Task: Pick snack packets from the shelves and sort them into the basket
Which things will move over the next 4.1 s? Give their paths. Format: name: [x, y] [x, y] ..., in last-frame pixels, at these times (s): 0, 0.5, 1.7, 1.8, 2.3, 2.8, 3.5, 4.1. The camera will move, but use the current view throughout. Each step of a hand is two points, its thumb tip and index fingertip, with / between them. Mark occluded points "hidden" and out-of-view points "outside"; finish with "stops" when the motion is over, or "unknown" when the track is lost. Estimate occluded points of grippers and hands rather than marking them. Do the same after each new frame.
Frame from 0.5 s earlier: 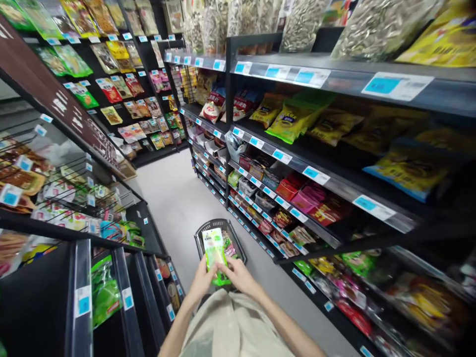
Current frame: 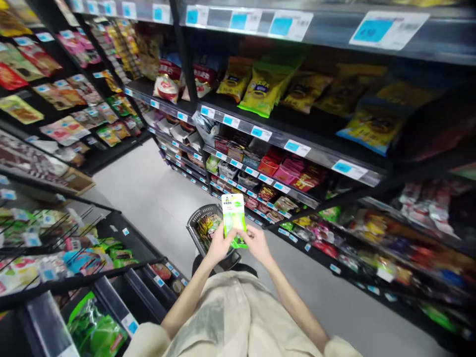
green and white snack packet: [234, 220] [217, 231] [223, 226] [226, 227] [216, 211] [194, 187] [215, 164] [216, 162]
left hand: [237, 229]/[235, 221] [207, 237]/[211, 229] [223, 231]/[238, 229] [227, 230]/[241, 227] [208, 195]/[211, 195] [190, 173]/[192, 174] [209, 157]/[215, 158] [177, 204]/[179, 203]
right hand: [237, 231]/[247, 241] [207, 236]/[211, 250] [218, 246]/[212, 236] [222, 246]/[219, 236] [219, 215]/[223, 217] [191, 193]/[195, 192] [181, 212]/[182, 213] [181, 231]/[182, 233]

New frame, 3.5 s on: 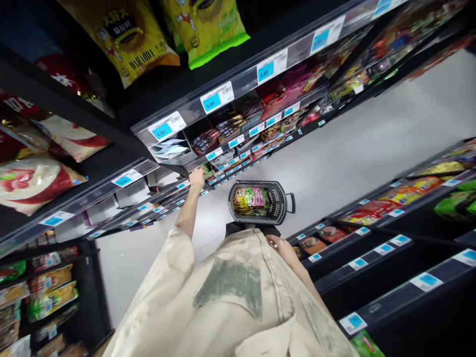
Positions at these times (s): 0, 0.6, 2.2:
left hand: [200, 173]/[203, 167] [240, 240]/[237, 235] [253, 193]/[254, 193]
right hand: [267, 240]/[262, 238] [273, 245]/[274, 244] [269, 228]/[275, 228]

